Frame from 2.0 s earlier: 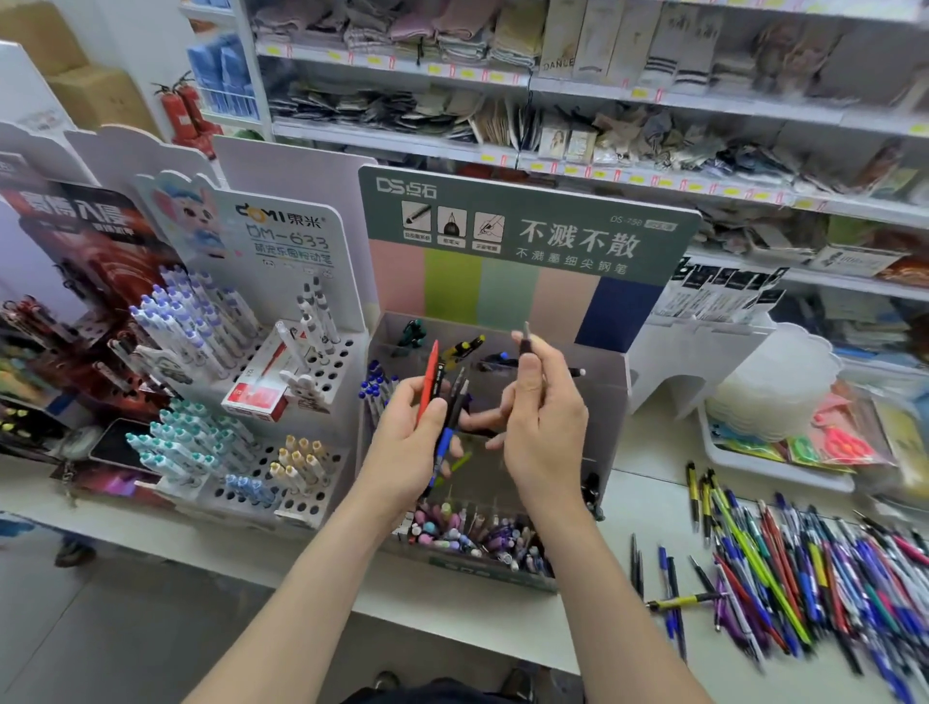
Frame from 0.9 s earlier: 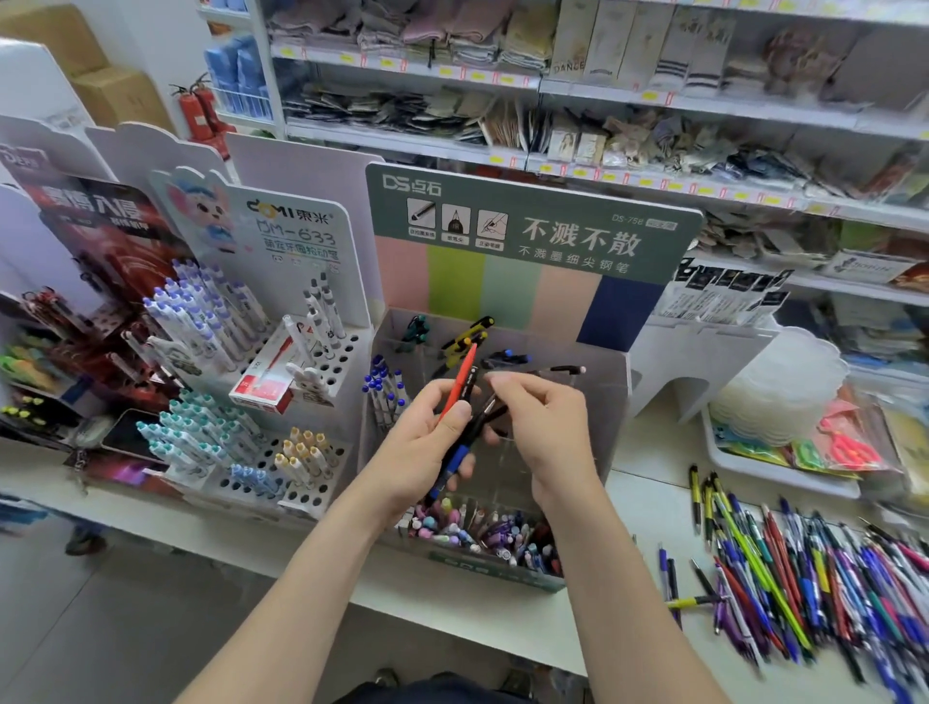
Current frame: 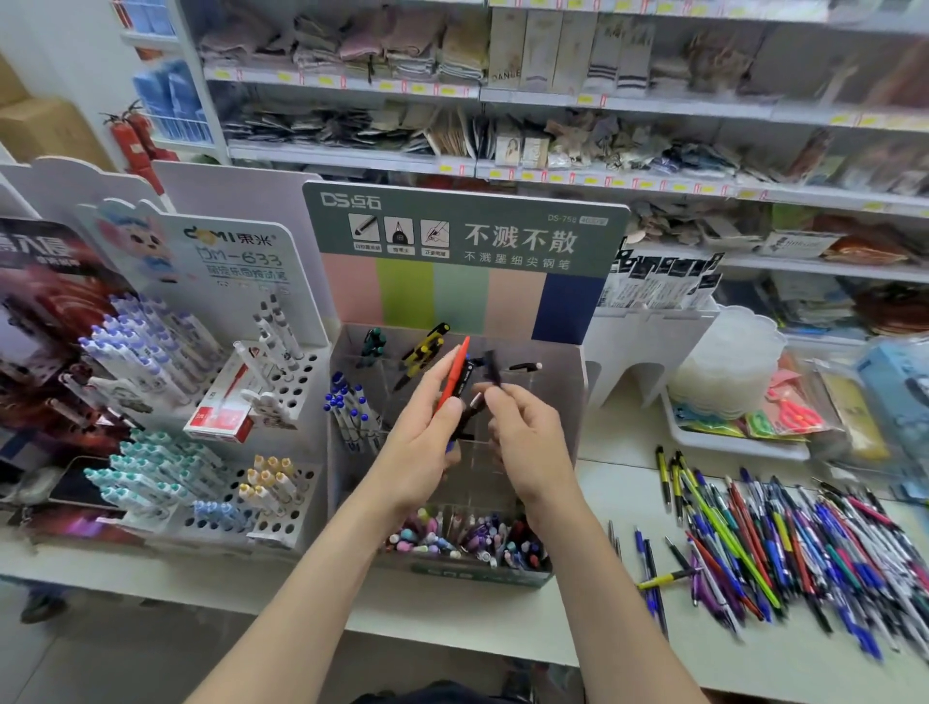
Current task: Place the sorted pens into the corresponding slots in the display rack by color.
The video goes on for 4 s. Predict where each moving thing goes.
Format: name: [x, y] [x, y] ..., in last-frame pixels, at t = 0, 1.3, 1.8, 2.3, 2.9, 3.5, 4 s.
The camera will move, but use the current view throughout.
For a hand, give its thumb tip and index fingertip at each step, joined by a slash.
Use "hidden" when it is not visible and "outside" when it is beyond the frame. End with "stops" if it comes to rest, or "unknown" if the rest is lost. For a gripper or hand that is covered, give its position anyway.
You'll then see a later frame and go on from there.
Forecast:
red pen: [453, 375] [389, 400] [402, 396] [437, 423] [478, 493] [466, 500] [470, 499]
black pen with blue grip: hidden hidden hidden hidden [429, 485] [407, 480] [478, 447]
black pen: [492, 373] [463, 415] hidden hidden [469, 413] stops
left hand: [455, 397]/[465, 343] [383, 422]/[390, 387] [395, 424]/[398, 391] [427, 453]/[441, 430] [415, 499]/[431, 476] [390, 492]/[413, 467] [423, 473]/[408, 453]
right hand: [493, 393]/[472, 393] [480, 430]/[474, 420] [458, 425]/[456, 385] [451, 408]/[443, 395] [492, 509]/[467, 492] [492, 501]/[480, 472] [487, 443]/[471, 434]

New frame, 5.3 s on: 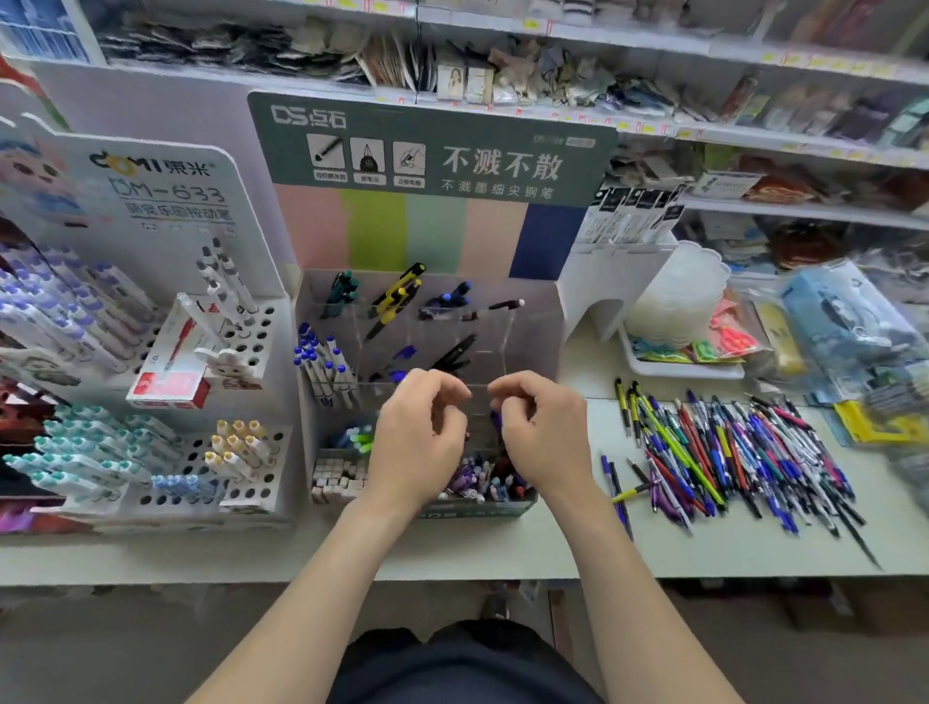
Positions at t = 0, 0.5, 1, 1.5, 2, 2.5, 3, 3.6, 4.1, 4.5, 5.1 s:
bunch of assorted pens: hidden hidden [641, 490] [627, 480] [643, 464] [616, 462] [617, 480] [664, 460] [668, 469] [695, 457] [739, 459]
lime green pen: hidden hidden [758, 431] [758, 431] [713, 424] [666, 428] [638, 445] [630, 445] stops
yellow and black pen: [631, 494] [635, 495] [638, 497] [618, 479] [638, 475] hidden hidden hidden hidden hidden [733, 475]
left hand: [448, 407]/[465, 395] [608, 465]/[626, 470] [643, 519]/[586, 493] [621, 491]/[594, 480] [634, 476]/[645, 473] [604, 482]/[613, 480] [628, 485]/[630, 487] [669, 422]/[679, 412] [615, 470]/[631, 466] [675, 470]/[673, 464] [769, 495]/[745, 487]
right hand: [518, 399]/[488, 392] [643, 479]/[631, 475] [673, 517]/[685, 486] [664, 502]/[665, 478] [631, 491]/[663, 469] [627, 508]/[635, 502] [641, 506]/[643, 491] [637, 469]/[646, 467] [649, 462]/[656, 469] [682, 437]/[685, 439] [722, 422]/[714, 443]

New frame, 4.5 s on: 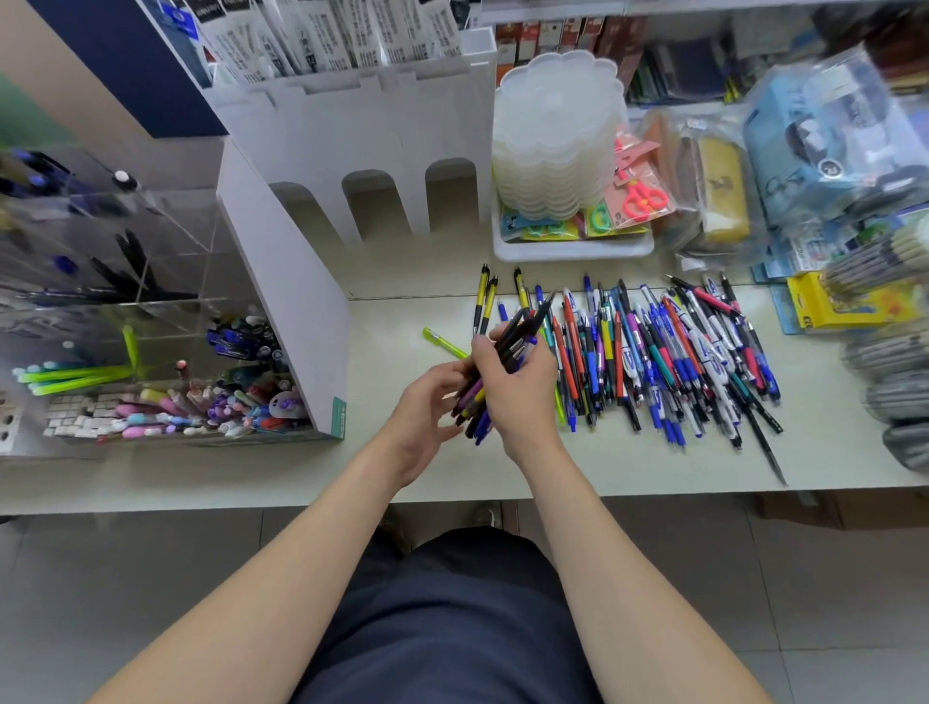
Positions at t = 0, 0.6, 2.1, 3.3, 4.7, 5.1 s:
bunch of assorted pens: [501, 363] [491, 373] [263, 405] outside outside outside
purple and black pen: hidden hidden hidden [174, 251] [176, 181] [176, 181]
white pen with blue cap: hidden hidden hidden [3, 290] outside outside
yellow and black pen: hidden [475, 395] hidden hidden outside outside
left hand: [462, 383]/[483, 373] [497, 424]/[508, 407] [287, 449]/[284, 413] outside outside outside
right hand: [481, 340]/[491, 341] [473, 323]/[471, 351] [316, 290]/[302, 291] [139, 272]/[133, 227] outside outside

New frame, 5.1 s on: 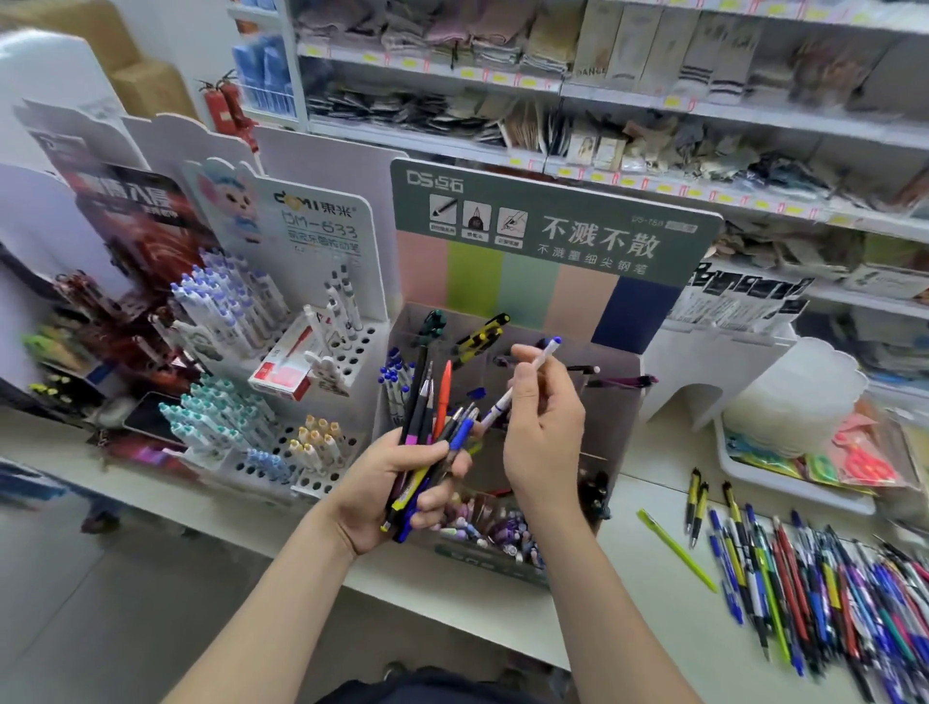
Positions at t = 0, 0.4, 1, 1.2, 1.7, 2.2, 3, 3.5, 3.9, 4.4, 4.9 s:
bunch of assorted pens: [424, 447] [364, 429] [385, 424] [419, 426] [425, 409] [414, 404] [472, 433] [454, 409] [439, 402] [433, 408] [432, 413]
white pen with blue cap: [520, 383] [407, 376] hidden hidden hidden hidden hidden hidden hidden hidden hidden
blue pen: [456, 438] [374, 435] [387, 440] [459, 423] [490, 394] [473, 402] stops
slim black pen: hidden hidden hidden hidden [446, 418] [451, 409] [536, 375] [558, 393] [542, 394] [554, 388] [513, 407]
slim black pen: hidden hidden hidden hidden hidden hidden [474, 411] [465, 395] [517, 368] [558, 387] [506, 413]
orange-red pen: [443, 398] [361, 390] [386, 377] [418, 377] [416, 374] [415, 372] [444, 372] [462, 373] [442, 366] [436, 370] [438, 377]
yellow and black pen: [412, 485] [368, 466] [388, 467] [421, 469] [423, 463] [425, 457] hidden hidden [450, 439] [445, 446] [441, 454]
left hand: [455, 452]/[482, 442] [389, 424]/[402, 419] [413, 421]/[421, 417] [444, 426]/[451, 417] [443, 422]/[446, 414] [440, 412]/[446, 404] [492, 460]/[491, 457] [477, 432]/[481, 427] [464, 419]/[469, 406] [459, 424]/[461, 408] [457, 430]/[459, 416]
right hand: [528, 366]/[512, 353] [424, 364]/[420, 348] [418, 394]/[418, 396] [518, 371]/[501, 368] [507, 407]/[500, 383] [485, 386]/[475, 363] [507, 362]/[507, 363] [523, 406]/[528, 404] [528, 399]/[525, 418] [565, 359]/[538, 385] [516, 401]/[535, 380]

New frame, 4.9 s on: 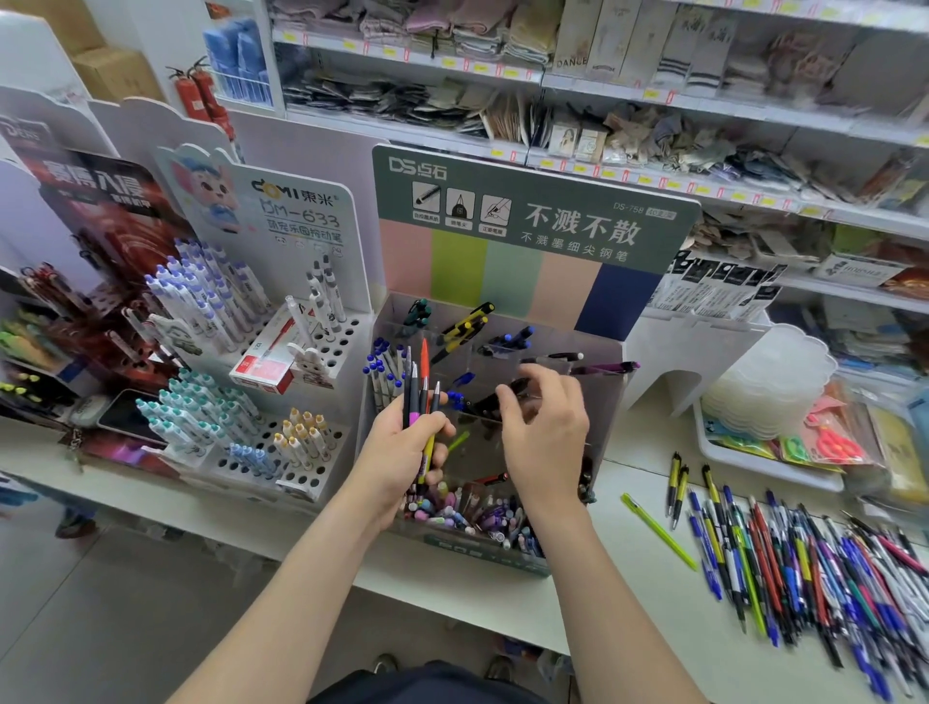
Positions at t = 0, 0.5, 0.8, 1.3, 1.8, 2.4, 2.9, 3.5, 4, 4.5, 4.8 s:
bunch of assorted pens: [420, 402] [421, 400] [447, 411] [453, 418] [431, 432] [455, 435] [450, 418] [421, 464] [463, 435] [520, 416] [534, 416]
slim black pen: [501, 395] [476, 379] [476, 379] [476, 379] [476, 379] [476, 379] [476, 379] [476, 379] hidden hidden hidden
slim black pen: [493, 401] [475, 387] [475, 387] [475, 387] [475, 387] [475, 387] [475, 387] [475, 387] hidden hidden hidden
slim black pen: [406, 389] [406, 387] [456, 389] [558, 369] [478, 377] [478, 377] [478, 377] [478, 377] hidden hidden hidden
orange-red pen: [425, 366] [427, 361] [480, 367] [477, 394] [455, 385] [505, 387] [557, 392] [487, 459] hidden hidden hidden
pair of purple and black pens: hidden hidden hidden hidden [416, 447] [443, 452] [443, 400] [412, 470] [458, 450] [510, 415] [528, 418]
yellow and black pen: [430, 443] [428, 448] [429, 449] [431, 450] [433, 451] [462, 445] [452, 436] [431, 464] [470, 457] [514, 448] [538, 435]
left hand: [445, 418]/[447, 405] [442, 411]/[445, 402] [476, 426]/[482, 416] [469, 430]/[466, 418] [441, 408]/[464, 409] [469, 422]/[492, 416] [451, 414]/[477, 400] [419, 439]/[446, 455] [467, 431]/[473, 414] [524, 413]/[516, 420] [545, 425]/[538, 413]
right hand: [503, 388]/[521, 368] [500, 405]/[499, 368] [465, 370]/[464, 340] [625, 367]/[615, 354] [500, 402]/[500, 378] [483, 407]/[490, 394] [598, 356]/[571, 343] [503, 470]/[484, 453] [489, 404]/[481, 392] [535, 395]/[511, 395] [557, 395]/[530, 401]

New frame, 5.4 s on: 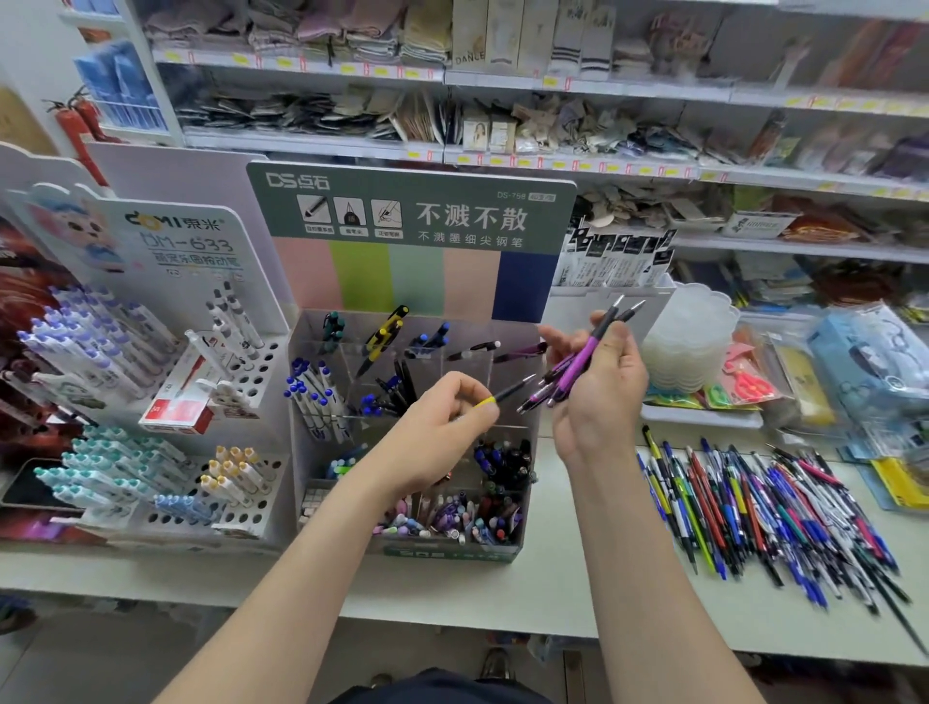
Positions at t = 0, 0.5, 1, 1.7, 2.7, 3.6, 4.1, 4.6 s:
pair of purple and black pens: [578, 360] [523, 311] [509, 340] hidden [521, 349] [525, 344] stops
yellow and black pen: [501, 395] [463, 330] [472, 313] [471, 323] [463, 334] [434, 360] [427, 282] [360, 343]
left hand: [495, 399]/[491, 402] [451, 344]/[464, 335] [461, 329]/[469, 322] [458, 339]/[468, 330] [449, 352]/[464, 328] [422, 371]/[431, 359] [349, 365]/[351, 352] [350, 388]/[348, 346]
right hand: [614, 326]/[584, 318] [547, 329]/[547, 316] [545, 335]/[538, 328] [514, 342]/[538, 306] [557, 339]/[527, 327] [505, 359]/[491, 321] [416, 302]/[446, 244] [375, 316]/[370, 307]

